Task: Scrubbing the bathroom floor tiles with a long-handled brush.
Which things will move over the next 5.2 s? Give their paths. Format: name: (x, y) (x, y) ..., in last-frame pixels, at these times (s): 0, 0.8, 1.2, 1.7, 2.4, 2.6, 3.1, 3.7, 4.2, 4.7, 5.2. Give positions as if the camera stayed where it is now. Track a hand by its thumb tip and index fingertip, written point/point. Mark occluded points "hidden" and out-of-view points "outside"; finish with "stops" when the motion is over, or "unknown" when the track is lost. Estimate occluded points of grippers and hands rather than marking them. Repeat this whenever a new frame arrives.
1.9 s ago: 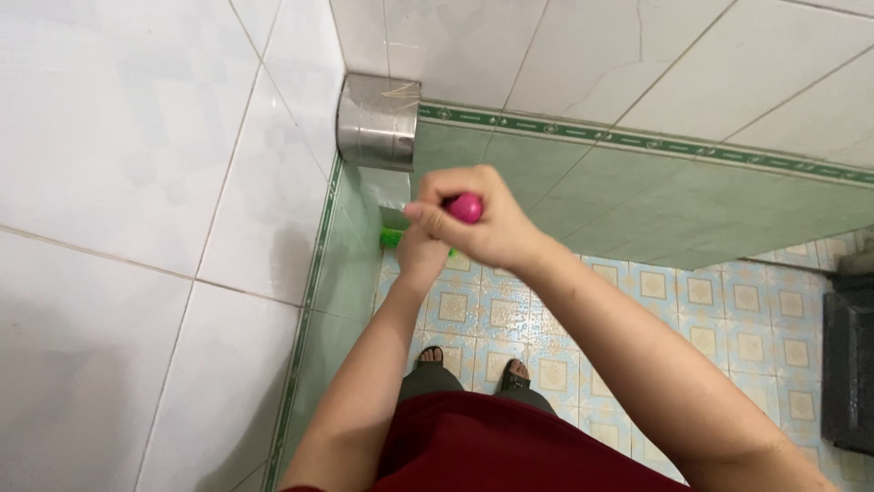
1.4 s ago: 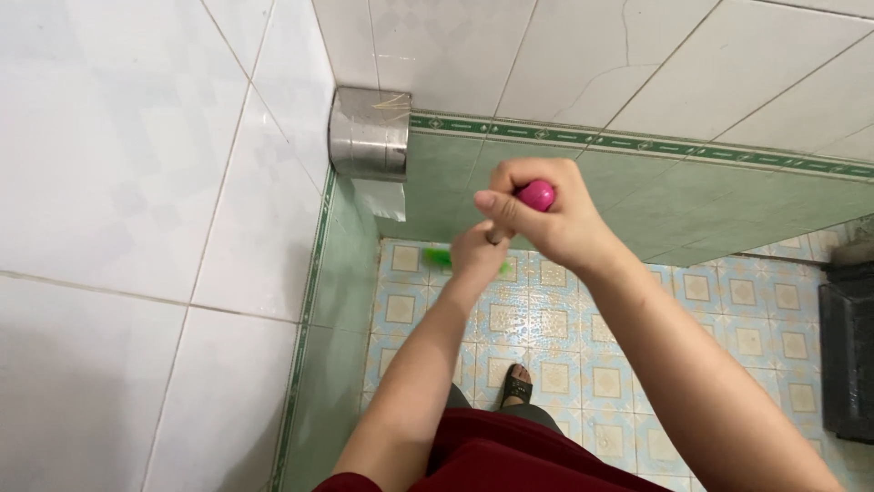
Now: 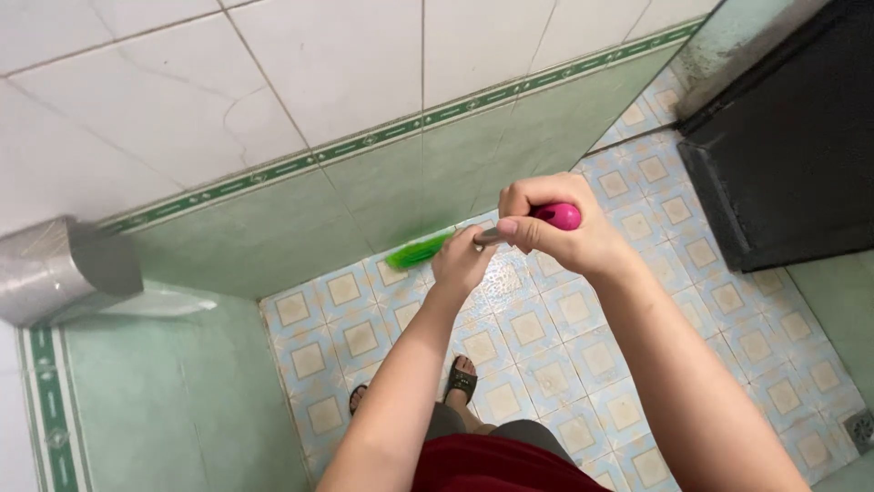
long-handled green scrub brush with pink grip: (482, 239) (319, 287) (413, 261) (562, 218) (384, 277) (355, 305) (441, 278) (575, 227) (438, 276) (366, 296) (537, 241)
left hand: (499, 238)/(485, 243) (339, 281)/(330, 273) (428, 260)/(424, 259) (567, 214)/(555, 228) (392, 272)/(387, 276) (369, 299)/(365, 302) (452, 273)/(446, 278) (569, 235)/(564, 234) (442, 272)/(439, 274) (378, 286)/(375, 287) (537, 245)/(536, 240)
right hand: (497, 229)/(526, 238) (342, 261)/(319, 251) (455, 177)/(466, 222) (585, 120)/(597, 172) (411, 210)/(428, 246) (384, 259)/(397, 284) (472, 226)/(484, 252) (695, 155)/(688, 188) (501, 207)/(507, 232) (394, 266)/(409, 285) (603, 183)/(604, 214)

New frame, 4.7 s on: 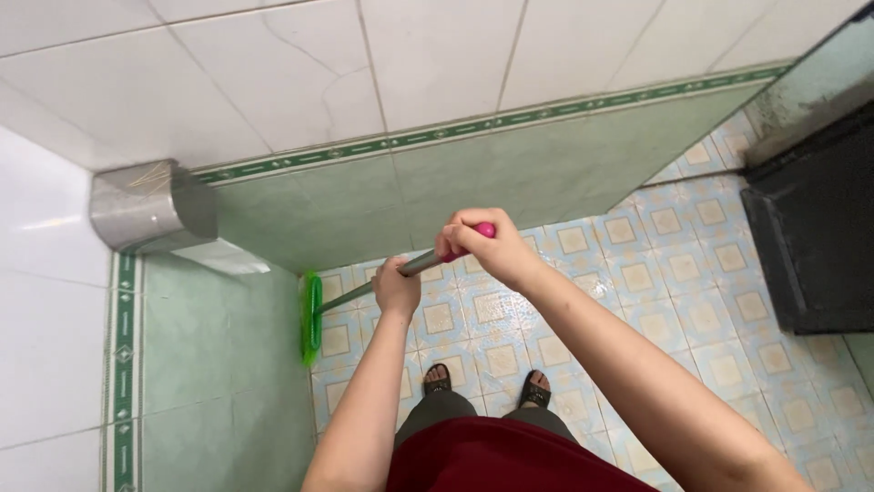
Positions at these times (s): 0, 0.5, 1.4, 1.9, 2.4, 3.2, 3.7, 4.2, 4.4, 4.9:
long-handled green scrub brush with pink grip: (408, 268) (583, 237) (549, 247) (411, 271) (282, 323) (177, 433) (141, 454) (128, 452) outside outside
left hand: (415, 266)/(411, 267) (577, 248)/(576, 243) (535, 257)/(533, 255) (427, 254)/(417, 252) (334, 283)/(327, 273) (252, 375)/(248, 362) (221, 375)/(213, 364) (209, 367)/(203, 369) (184, 455)/(163, 447) outside
right hand: (449, 231)/(461, 251) (665, 176)/(662, 205) (646, 218)/(633, 236) (420, 262)/(434, 263) (190, 377)/(237, 367) outside/(52, 491) outside outside outside outside

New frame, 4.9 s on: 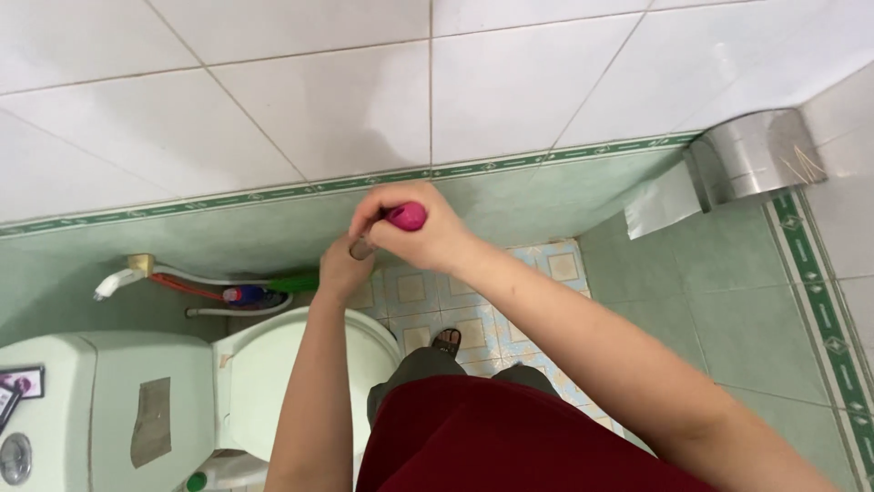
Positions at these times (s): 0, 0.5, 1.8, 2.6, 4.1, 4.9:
long-handled green scrub brush with pink grip: (362, 247) (474, 223) (344, 256) (351, 257) (441, 309) outside
left hand: (374, 249)/(369, 232) (488, 226)/(492, 223) (361, 256)/(357, 244) (404, 254)/(399, 230) (455, 306)/(457, 297) outside
right hand: (380, 232)/(366, 235) (487, 175)/(472, 185) (355, 232)/(343, 234) (321, 273)/(322, 281) (462, 336)/(453, 340) outside

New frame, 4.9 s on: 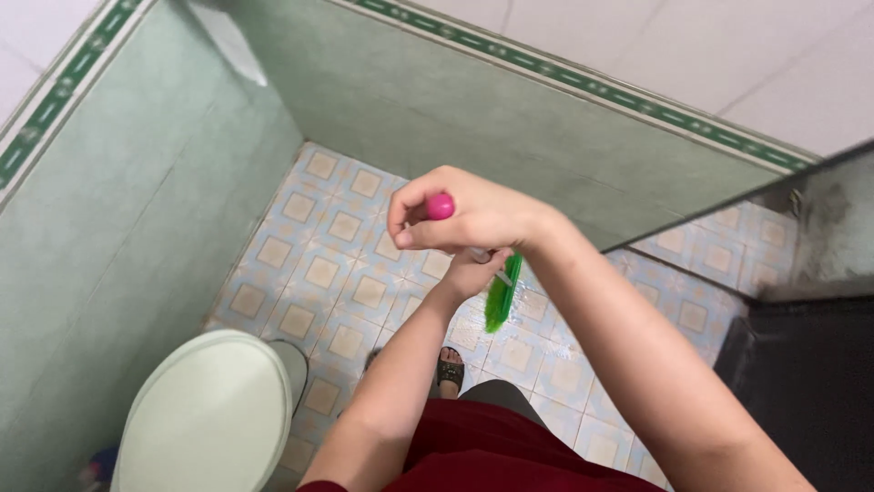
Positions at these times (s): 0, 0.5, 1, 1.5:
long-handled green scrub brush with pink grip: (478, 254) (400, 225) (350, 246) (556, 271)
left hand: (507, 253)/(510, 247) (419, 232)/(414, 237) (364, 253)/(364, 251) (543, 276)/(547, 269)
right hand: (404, 244)/(404, 245) (398, 174)/(385, 166) (375, 213)/(368, 214) (630, 248)/(616, 253)

